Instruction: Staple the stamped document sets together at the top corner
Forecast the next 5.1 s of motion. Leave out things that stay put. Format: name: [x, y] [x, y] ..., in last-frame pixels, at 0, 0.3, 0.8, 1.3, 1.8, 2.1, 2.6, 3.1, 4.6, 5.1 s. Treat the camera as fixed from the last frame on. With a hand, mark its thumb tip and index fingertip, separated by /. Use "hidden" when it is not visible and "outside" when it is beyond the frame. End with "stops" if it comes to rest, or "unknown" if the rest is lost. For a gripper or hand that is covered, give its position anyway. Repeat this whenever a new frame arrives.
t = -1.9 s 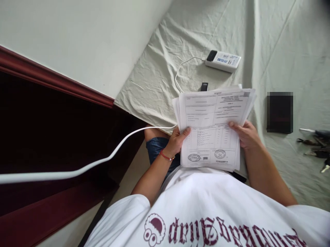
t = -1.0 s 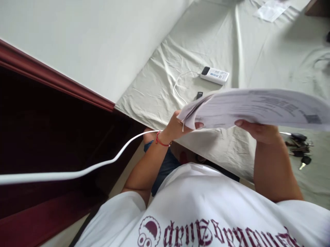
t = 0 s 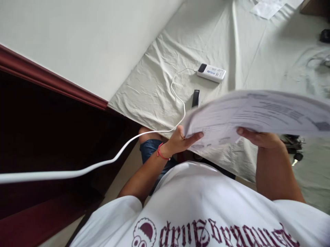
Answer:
stack of stamped documents: [242, 117] [216, 130] [212, 129] [208, 134] [209, 135] [208, 135] [209, 135] [211, 135] [215, 141] [214, 141]
left hand: [203, 133]/[201, 125] [197, 130]/[203, 128] [196, 119]/[197, 108] [191, 109]/[190, 105] [190, 102]/[194, 102] [180, 93]/[187, 108] [186, 96]/[192, 105] [188, 101]/[193, 103] [198, 117]/[198, 119] [197, 113]/[200, 120]
right hand: [234, 131]/[232, 120] [227, 130]/[223, 127] [226, 130]/[222, 127] [227, 128]/[223, 125] [227, 126]/[223, 125] [226, 127]/[222, 125] [226, 127]/[222, 125] [227, 127]/[223, 125] [230, 114]/[229, 107] [207, 105]/[201, 106]

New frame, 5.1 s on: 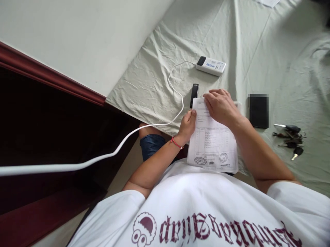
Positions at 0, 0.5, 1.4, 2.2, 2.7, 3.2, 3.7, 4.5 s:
left hand: [196, 108]/[198, 115] [192, 109]/[194, 116] [194, 114]/[193, 119] [188, 118]/[188, 124] stops
right hand: [205, 99]/[199, 101] [198, 104]/[195, 107] [199, 104]/[198, 109] [211, 104]/[206, 104] [227, 115]/[228, 113] [230, 114]/[227, 112] [230, 114]/[227, 112] [229, 110]/[228, 112]

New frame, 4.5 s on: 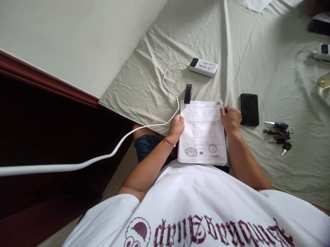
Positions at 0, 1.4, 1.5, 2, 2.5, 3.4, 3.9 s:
right hand: [222, 109]/[221, 112] [196, 101]/[191, 104] [195, 101]/[191, 105] [195, 102]/[191, 107] [196, 103]/[193, 106] [195, 101]/[192, 104] [195, 103]/[187, 95]

